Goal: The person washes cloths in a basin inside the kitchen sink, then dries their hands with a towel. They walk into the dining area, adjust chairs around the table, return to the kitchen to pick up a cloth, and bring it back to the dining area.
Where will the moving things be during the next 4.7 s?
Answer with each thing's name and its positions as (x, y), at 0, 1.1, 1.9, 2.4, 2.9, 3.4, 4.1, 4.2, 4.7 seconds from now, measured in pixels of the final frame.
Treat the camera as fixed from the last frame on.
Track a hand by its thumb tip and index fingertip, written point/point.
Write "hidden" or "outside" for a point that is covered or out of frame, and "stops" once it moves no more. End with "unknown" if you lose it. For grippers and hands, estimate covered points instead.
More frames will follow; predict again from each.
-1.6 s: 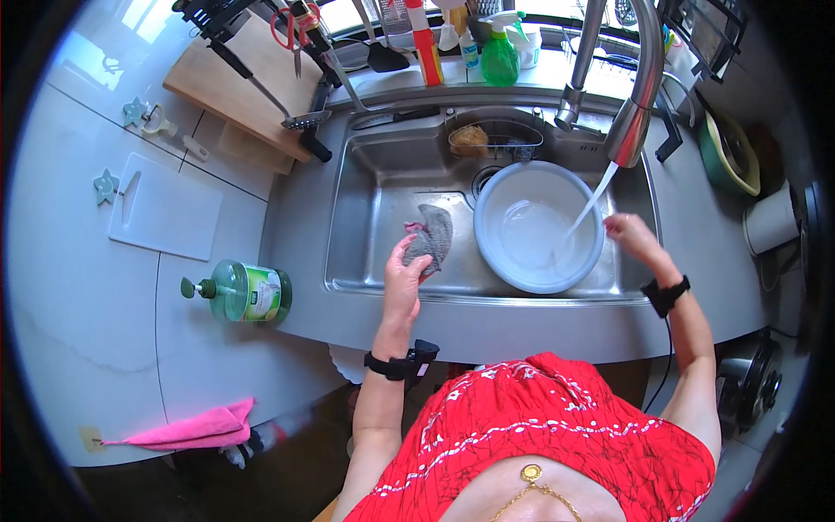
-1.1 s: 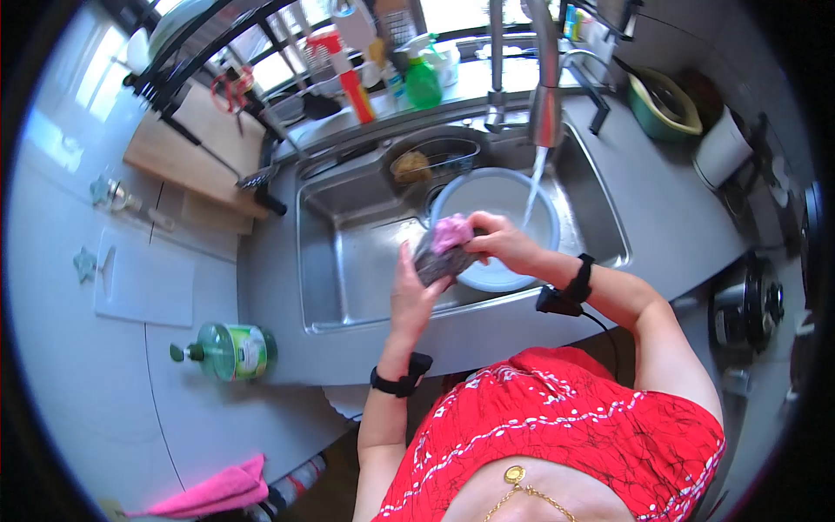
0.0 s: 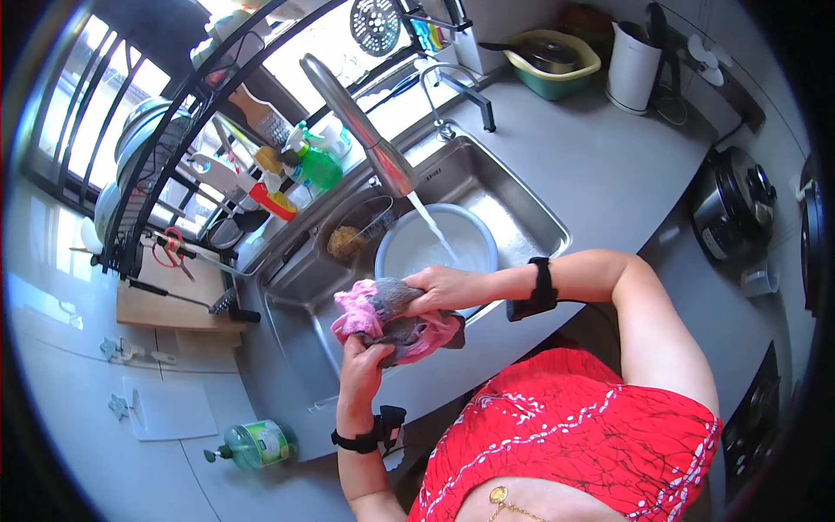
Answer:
pink tattered cloth: (385, 324) (437, 281) (327, 318) (350, 312) (350, 315) (352, 319) stops
gray cloth: (398, 308) (446, 281) (350, 313) (358, 302) (348, 307) (350, 309) stops
left hand: (390, 338)/(382, 313) (384, 304)/(382, 290) (318, 307)/(314, 297) (330, 297)/(324, 287) (324, 305)/(316, 293) (328, 311)/(322, 302) (327, 306)/(322, 297) (334, 311)/(329, 301) (333, 314)/(328, 303)
right hand: (408, 314)/(399, 303) (496, 242)/(478, 230) (463, 294)/(455, 292) (473, 285)/(466, 285) (465, 287)/(459, 287) (462, 281)/(459, 282) (463, 281)/(460, 282) (463, 279)/(460, 280) (455, 276)/(453, 277)

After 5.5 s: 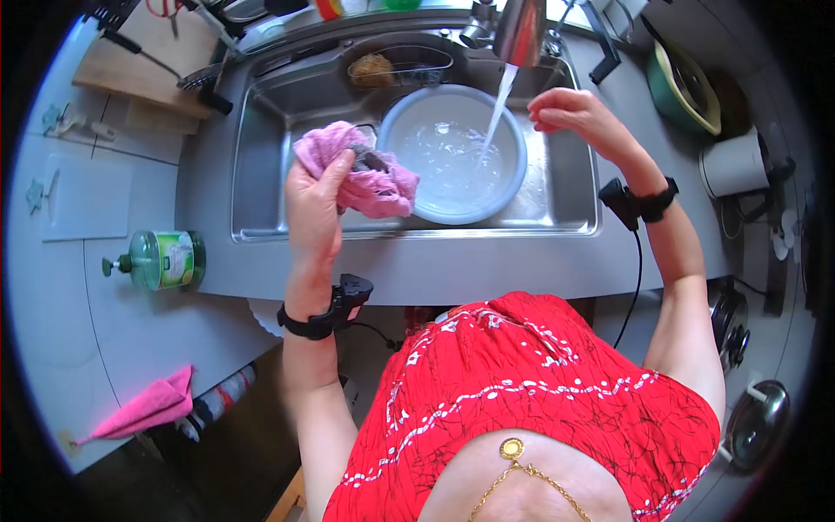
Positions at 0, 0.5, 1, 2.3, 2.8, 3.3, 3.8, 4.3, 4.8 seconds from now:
pink tattered cloth: (361, 175) (363, 172) (369, 161) (469, 147) (447, 154) (447, 170) (452, 157) (443, 167) (449, 158)
gray cloth: (367, 161) (364, 157) (377, 145) (443, 151) (434, 160) (443, 161) (452, 161) (440, 160) (449, 175)
steel faucet lever: hidden hidden (532, 52) (509, 31) stops
left hand: (346, 150)/(345, 137) (341, 149)/(334, 137) (358, 130)/(354, 118) (410, 156)/(390, 137) (424, 163)/(417, 155) (455, 174)/(442, 141) (432, 141)/(421, 130) (425, 154)/(419, 155) (448, 146)/(458, 150)
right hand: (542, 111)/(531, 110) (519, 51)/(517, 42) (506, 50)/(510, 41) (489, 93)/(489, 87) (450, 160)/(448, 152) (455, 155)/(454, 141) (461, 151)/(472, 136) (455, 140)/(465, 135) (443, 131)/(445, 133)

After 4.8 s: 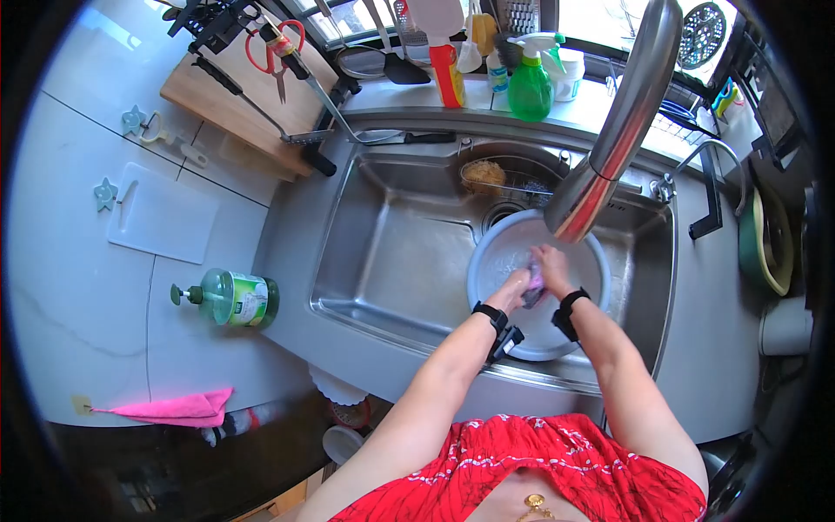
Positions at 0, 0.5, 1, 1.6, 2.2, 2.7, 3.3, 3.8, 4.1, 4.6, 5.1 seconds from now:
pink tattered cloth: (535, 279) (518, 292) (516, 293) (543, 270) (538, 264) (528, 290) (531, 277) (528, 288) (529, 288) (541, 279) (539, 281)
gray cloth: (531, 295) hidden hidden (520, 272) (508, 268) (520, 276) (519, 288) (526, 295) hidden hidden hidden
left hand: (537, 265)/(545, 270) (508, 250)/(520, 260) (512, 257)/(521, 264) (525, 253)/(514, 247) (524, 241)/(518, 235) (518, 258)/(516, 256) (504, 260)/(521, 256) (502, 264)/(535, 268) (544, 284)/(519, 263) (541, 293)/(543, 290) (531, 237)/(538, 240)
right hand: (537, 252)/(538, 253) (507, 264)/(505, 261) (511, 266)/(505, 271) (526, 288)/(526, 270) (517, 280)/(517, 258) (545, 294)/(546, 292) (546, 256)/(536, 254) (538, 241)/(525, 247) (528, 252)/(528, 246) (554, 264)/(545, 266) (533, 291)/(540, 267)

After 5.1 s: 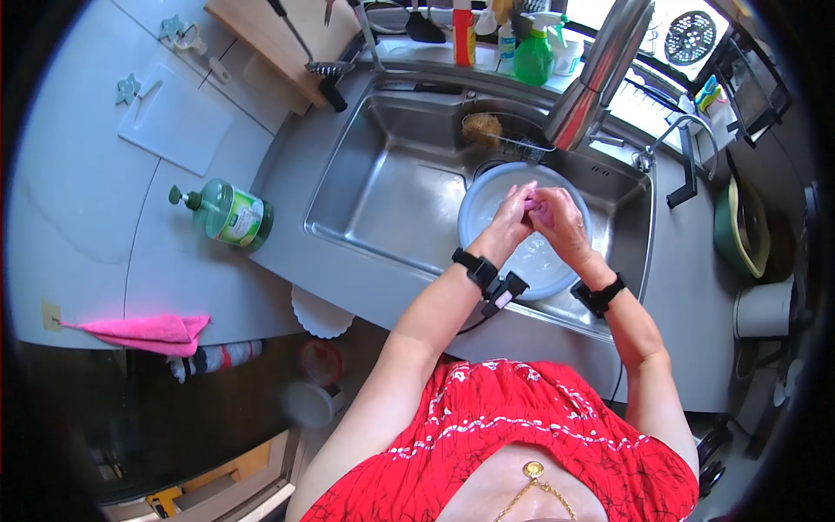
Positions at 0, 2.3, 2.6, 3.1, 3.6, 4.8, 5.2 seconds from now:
pink tattered cloth: (538, 210) (497, 198) (518, 181) (511, 168) (536, 198) (697, 309) (725, 326)
gray cloth: hidden (498, 187) (521, 212) (498, 208) (499, 237) (590, 305) (611, 316)
left hand: (528, 180)/(534, 184) (569, 213)/(569, 211) (556, 228)/(565, 215) (497, 207)/(524, 188) (510, 227)/(530, 215) (627, 319)/(635, 295) (645, 299)/(648, 306)
right hand: (533, 215)/(542, 189) (594, 238)/(600, 219) (590, 264)/(597, 252) (596, 236)/(596, 214) (580, 248)/(571, 231) (767, 380)/(772, 359) (772, 376)/(779, 355)

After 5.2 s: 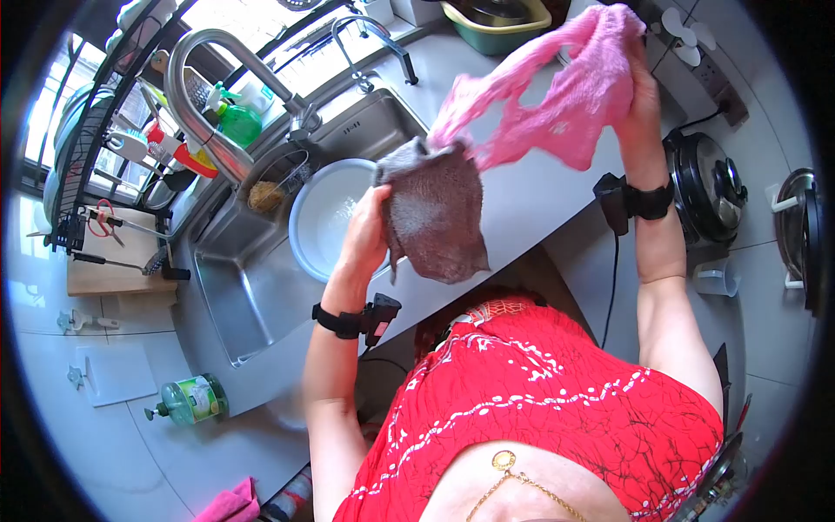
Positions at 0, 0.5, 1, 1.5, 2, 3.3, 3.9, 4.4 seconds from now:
pink tattered cloth: (555, 91) (581, 103) (498, 53) (527, 35) (520, 92) stops
gray cloth: (433, 211) (350, 219) (330, 237) (345, 231) (488, 221) (614, 177) (494, 144) (494, 144)
left hand: (385, 187)/(404, 184) (314, 191)/(335, 178) (286, 224)/(311, 207) (328, 220)/(324, 198) (487, 200)/(490, 196) (465, 150)/(464, 153) (339, 184)/(346, 186) (293, 227)/(297, 234)
right hand: (609, 55)/(589, 33) (586, 40)/(567, 35) outside (574, 3)/outside (528, 192)/(503, 166) (643, 143)/(635, 135) (579, 124)/(585, 98) (523, 147)/(515, 121)

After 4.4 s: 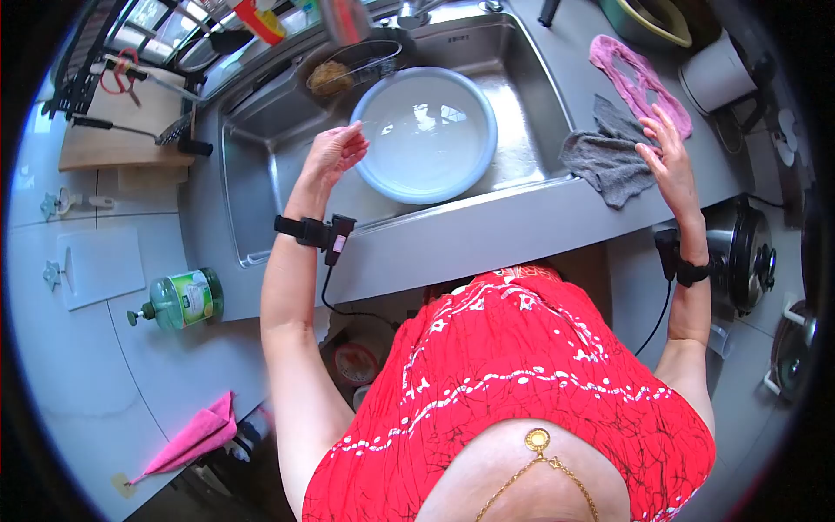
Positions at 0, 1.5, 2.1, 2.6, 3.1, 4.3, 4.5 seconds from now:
light blue plastic basin: (423, 136) (423, 136) (423, 136) (437, 131) (435, 140) (390, 150) (370, 154)
left hand: (361, 123)/(362, 132) (413, 168)/(418, 162) (390, 146)/(399, 136) (369, 138)/(362, 130) (337, 139)/(352, 147) (305, 164)/(314, 165) (274, 167)/(284, 166)
right hand: (644, 146)/(646, 120) (524, 145)/(520, 134) (518, 141)/(515, 134) (514, 125)/(512, 104) (500, 118)/(504, 111) (469, 123)/(470, 127) (448, 127)/(451, 126)

